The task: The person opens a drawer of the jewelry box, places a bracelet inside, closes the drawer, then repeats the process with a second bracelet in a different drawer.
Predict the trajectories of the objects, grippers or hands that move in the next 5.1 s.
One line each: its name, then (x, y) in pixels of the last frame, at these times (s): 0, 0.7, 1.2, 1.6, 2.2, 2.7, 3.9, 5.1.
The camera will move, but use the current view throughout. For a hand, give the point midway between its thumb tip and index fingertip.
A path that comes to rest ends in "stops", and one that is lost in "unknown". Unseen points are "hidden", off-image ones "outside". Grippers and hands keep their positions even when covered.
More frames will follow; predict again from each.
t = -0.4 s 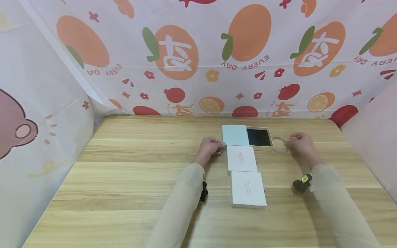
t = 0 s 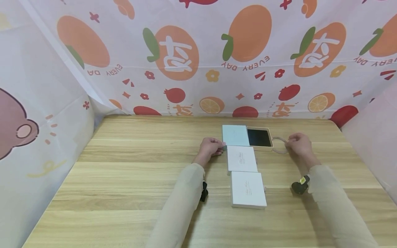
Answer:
pale translucent bracelet: (280, 145) (281, 146) (282, 145) (282, 146) (284, 137) (277, 135) (261, 136) (259, 137)
right hand: (279, 142) (281, 141) (283, 140) (284, 139) (286, 130) (279, 128) (261, 126) (260, 127)

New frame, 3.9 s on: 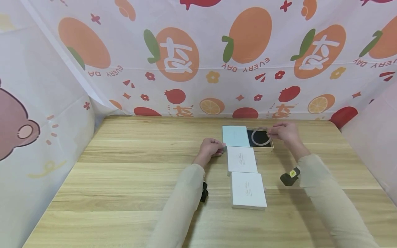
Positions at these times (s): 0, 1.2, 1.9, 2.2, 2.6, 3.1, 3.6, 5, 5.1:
right hand: (261, 127) (260, 128) (266, 130) (268, 132) (266, 136) (265, 136) stops

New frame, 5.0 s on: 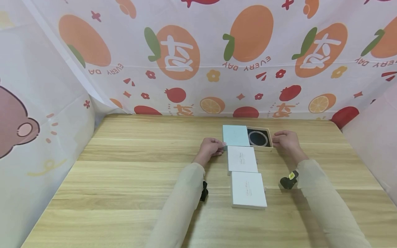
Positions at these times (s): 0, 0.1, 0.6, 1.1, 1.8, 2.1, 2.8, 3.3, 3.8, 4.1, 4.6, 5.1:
black-lined jewelry box drawer: (260, 138) (260, 138) (260, 139) (258, 138) (256, 138) (254, 138) (252, 137) (251, 137) (249, 137) hidden hidden hidden
right hand: (264, 137) (264, 137) (264, 137) (261, 135) (259, 135) (256, 135) (251, 134) (248, 133) (244, 133) stops

